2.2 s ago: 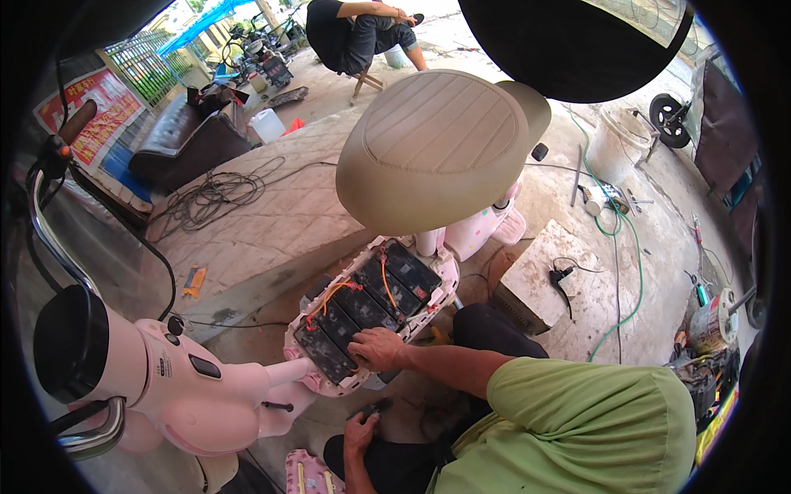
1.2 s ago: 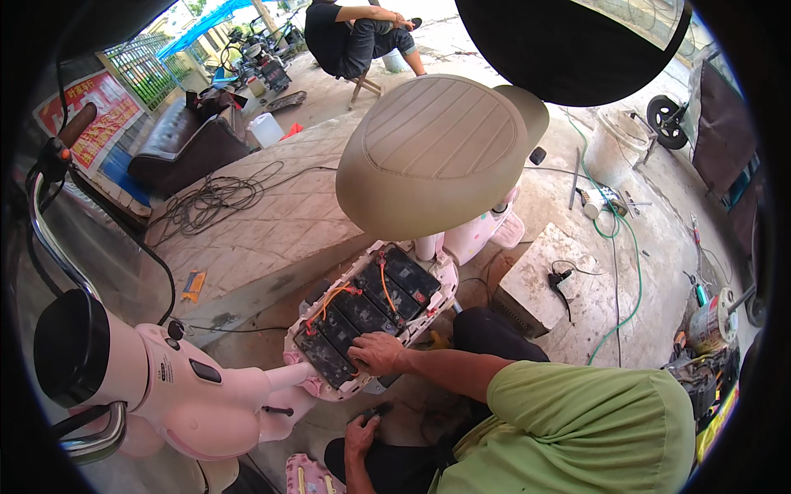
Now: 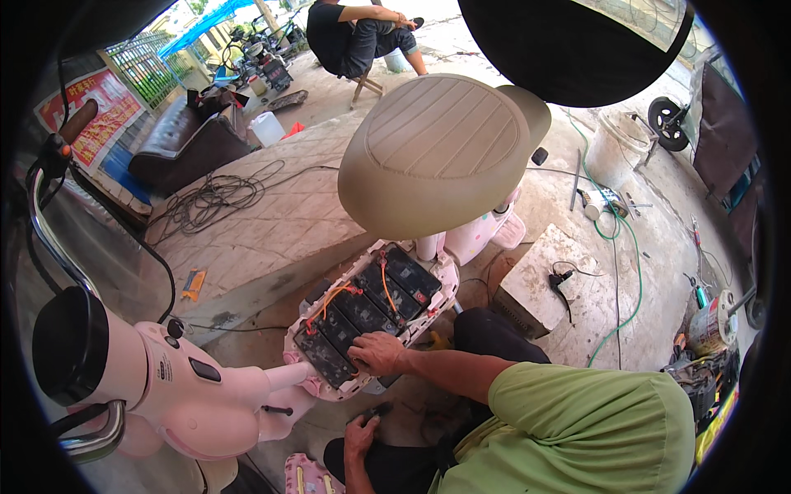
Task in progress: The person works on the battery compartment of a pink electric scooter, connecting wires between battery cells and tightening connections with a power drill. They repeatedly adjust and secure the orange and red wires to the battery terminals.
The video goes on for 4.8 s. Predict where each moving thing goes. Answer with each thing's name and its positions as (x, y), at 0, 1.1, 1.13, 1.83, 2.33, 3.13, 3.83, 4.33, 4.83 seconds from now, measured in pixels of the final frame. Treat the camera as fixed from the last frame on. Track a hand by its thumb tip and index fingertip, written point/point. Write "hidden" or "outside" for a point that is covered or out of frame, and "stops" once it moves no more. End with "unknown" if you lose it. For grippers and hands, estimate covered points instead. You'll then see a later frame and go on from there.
left hand: (376, 419)/(374, 425) (399, 415)/(392, 417) (401, 414)/(395, 416) (434, 401)/(429, 398) (429, 398)/(425, 396) (351, 372)/(349, 367) (355, 363)/(350, 361) stops

